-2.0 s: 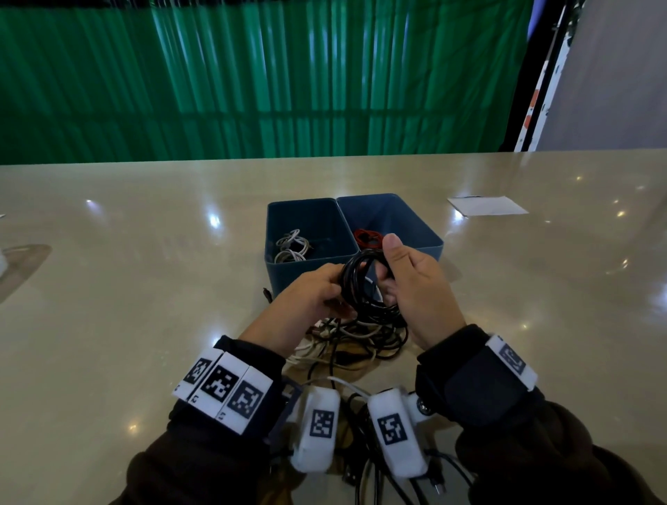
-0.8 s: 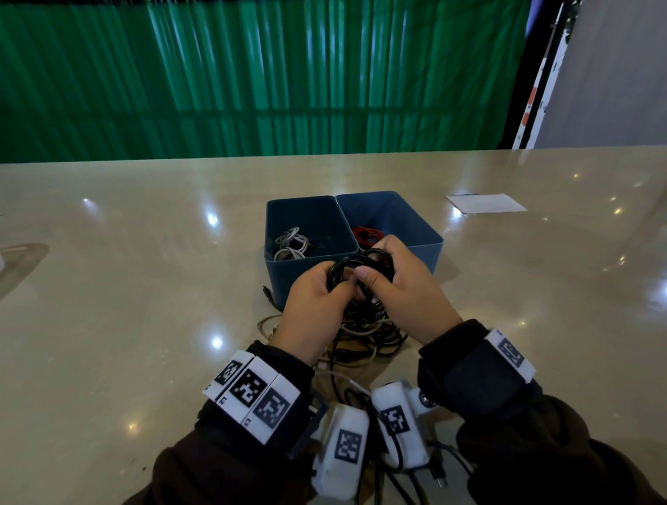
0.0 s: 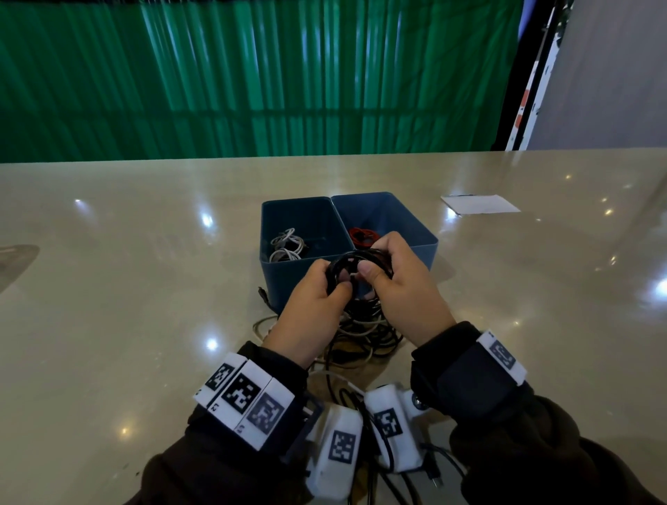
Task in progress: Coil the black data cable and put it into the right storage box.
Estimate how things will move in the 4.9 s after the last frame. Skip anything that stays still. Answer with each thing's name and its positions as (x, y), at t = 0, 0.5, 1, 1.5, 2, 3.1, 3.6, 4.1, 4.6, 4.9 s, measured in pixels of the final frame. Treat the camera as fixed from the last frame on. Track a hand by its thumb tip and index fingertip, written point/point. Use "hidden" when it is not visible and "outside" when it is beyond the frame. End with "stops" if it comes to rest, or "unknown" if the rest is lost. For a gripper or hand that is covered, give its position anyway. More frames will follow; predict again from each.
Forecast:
left hand: (350, 276)/(354, 272) (343, 268)/(362, 280) (342, 267)/(352, 293) (347, 263)/(358, 274) (347, 274)/(351, 271) (334, 288)/(348, 278) (334, 282)/(351, 270) (350, 277)/(361, 271) (349, 277)/(363, 295) (341, 268)/(345, 295)
right hand: (357, 258)/(369, 259) (358, 255)/(364, 261) (355, 267)/(365, 267) (353, 259)/(363, 265) (357, 262)/(369, 263) (351, 274)/(351, 261) (343, 281)/(343, 271) (355, 272)/(358, 263) (357, 271)/(365, 250) (346, 293)/(342, 278)

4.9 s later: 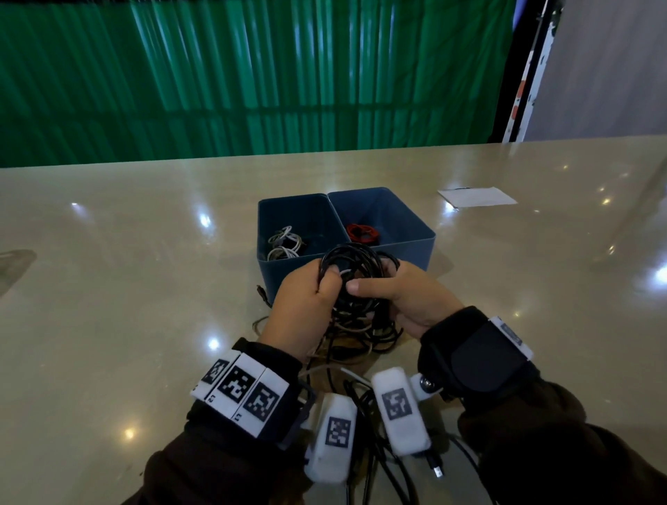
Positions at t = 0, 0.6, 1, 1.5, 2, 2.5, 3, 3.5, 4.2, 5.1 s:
left hand: (338, 264)/(343, 290) (346, 268)/(359, 273) (321, 265)/(335, 274) (337, 260)/(351, 260) (345, 272)/(361, 264) (342, 287)/(364, 274) (339, 261)/(360, 275) (321, 248)/(348, 280) (324, 261)/(344, 252) (320, 257)/(332, 261)
right hand: (344, 288)/(340, 273) (356, 264)/(358, 257) (338, 285)/(337, 277) (350, 264)/(348, 261) (357, 266)/(374, 257) (358, 271)/(363, 242) (362, 242)/(343, 261) (360, 242)/(345, 266) (354, 245)/(361, 270) (318, 283)/(356, 265)

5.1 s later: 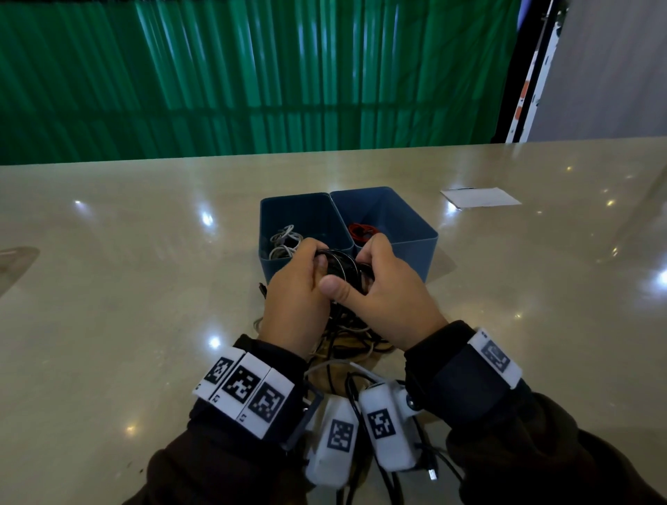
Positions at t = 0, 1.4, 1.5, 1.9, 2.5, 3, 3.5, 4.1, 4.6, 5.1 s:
coiled black data cable: (343, 275) (339, 276) (341, 278) (283, 267) (321, 287) (320, 287) (309, 292) (305, 288) (310, 286) (322, 280)
left hand: (322, 256)/(333, 260) (323, 241)/(340, 243) (318, 241)/(337, 244) (256, 225)/(267, 226) (302, 247)/(317, 247) (309, 246)/(316, 247) (310, 248)/(317, 252) (312, 245)/(315, 246) (300, 235)/(313, 248) (300, 234)/(330, 243)
right hand: (320, 282)/(357, 265) (351, 249)/(353, 272) (358, 247)/(350, 271) (374, 253)/(357, 270) (347, 283)/(333, 280) (348, 275)/(344, 289) (342, 271)/(341, 307) (323, 288)/(329, 312) (327, 286)/(336, 309) (312, 294)/(313, 305)

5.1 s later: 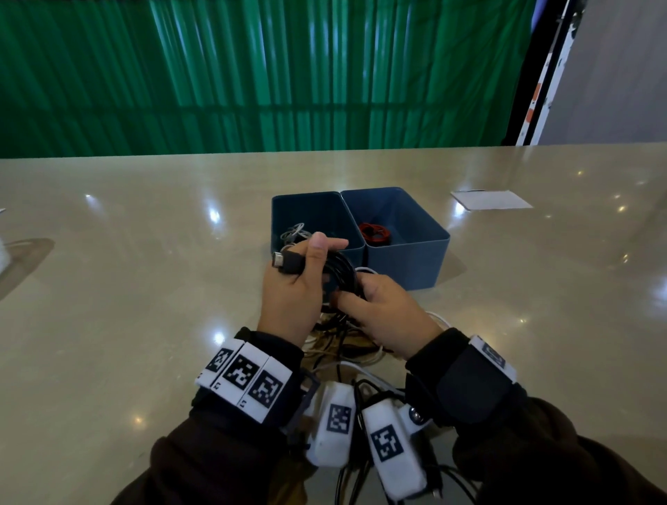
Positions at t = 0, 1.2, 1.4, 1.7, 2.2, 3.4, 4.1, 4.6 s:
coiled black data cable: (336, 277) (338, 284) (340, 284) (333, 296) (321, 304) (381, 269) (396, 258) (408, 181)
left hand: (316, 231)/(344, 241) (273, 227)/(315, 256) (275, 231)/(320, 256) (279, 231)/(317, 259) (277, 218)/(312, 255) (368, 273)/(374, 266) (332, 259)/(346, 251) (301, 257)/(316, 248)
right hand: (324, 291)/(325, 302) (347, 289)/(350, 290) (350, 285)/(348, 283) (347, 307)/(325, 284) (358, 299)/(353, 310) (383, 250)/(385, 239) (403, 232)/(403, 231) (413, 160)/(406, 154)

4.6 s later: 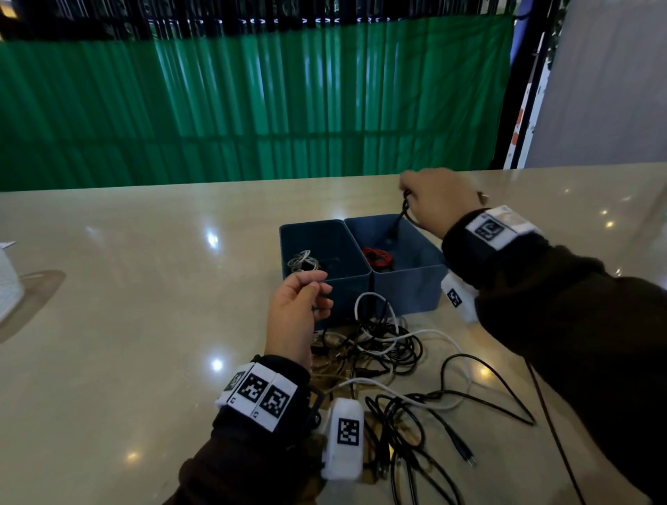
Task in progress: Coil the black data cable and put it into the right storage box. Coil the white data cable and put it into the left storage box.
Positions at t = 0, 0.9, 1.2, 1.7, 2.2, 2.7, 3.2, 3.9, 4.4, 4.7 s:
coiled black data cable: (409, 211) (382, 264) (383, 263) (394, 266) stops
white data cable: (390, 336) (390, 336) (390, 336) (390, 336) (396, 359) (351, 286) (362, 284) (342, 265) (370, 252) (376, 298)
left hand: (312, 286)/(326, 277) (312, 286)/(323, 276) (311, 286)/(326, 278) (335, 292)/(351, 292) (386, 405)/(387, 398) (281, 260)/(297, 270) (338, 299)/(352, 245) (275, 252)/(299, 272) (363, 291)/(348, 241) (390, 310)/(390, 287)
right hand: (412, 193)/(405, 187) (378, 263)/(395, 270) (377, 248)/(382, 247) (369, 348)/(362, 338) (375, 345)/(374, 347) (388, 317)/(382, 334) (385, 279)/(373, 290) (381, 291)/(376, 307) (411, 261)/(396, 272) (377, 285)/(382, 313)

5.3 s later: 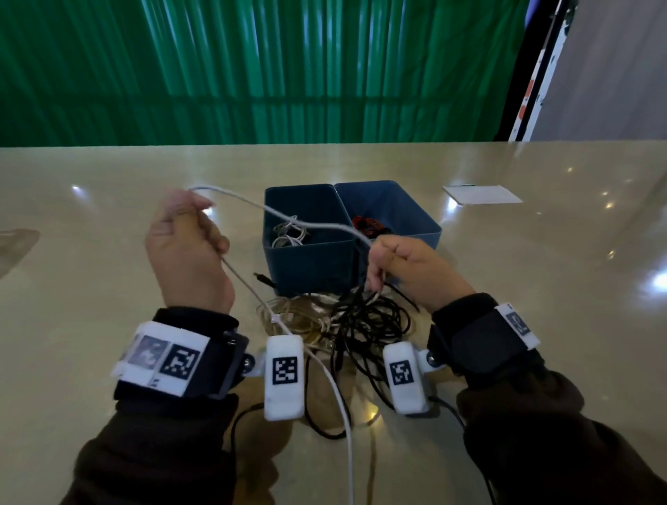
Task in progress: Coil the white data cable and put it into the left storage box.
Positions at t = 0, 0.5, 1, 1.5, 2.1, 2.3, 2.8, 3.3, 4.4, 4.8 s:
white data cable: (281, 216) (358, 235) (307, 228) (337, 189) (345, 256) (349, 245) (332, 217) (342, 246) (370, 283) (357, 274)
left hand: (185, 196)/(210, 206) (316, 264)/(341, 231) (245, 203)/(267, 216) (294, 243)/(310, 214) (327, 255)/(360, 224) (359, 275)/(364, 237) (306, 224)/(320, 248) (328, 252)/(342, 264) (362, 297)/(352, 315) (387, 300)/(362, 311)
right hand: (371, 244)/(375, 271) (409, 211)/(398, 226) (343, 272)/(355, 296) (433, 209)/(419, 223) (385, 240)/(385, 255) (369, 235)/(359, 252) (369, 238)/(345, 271) (391, 220)/(345, 224) (366, 253)/(341, 240) (347, 279)/(343, 289)

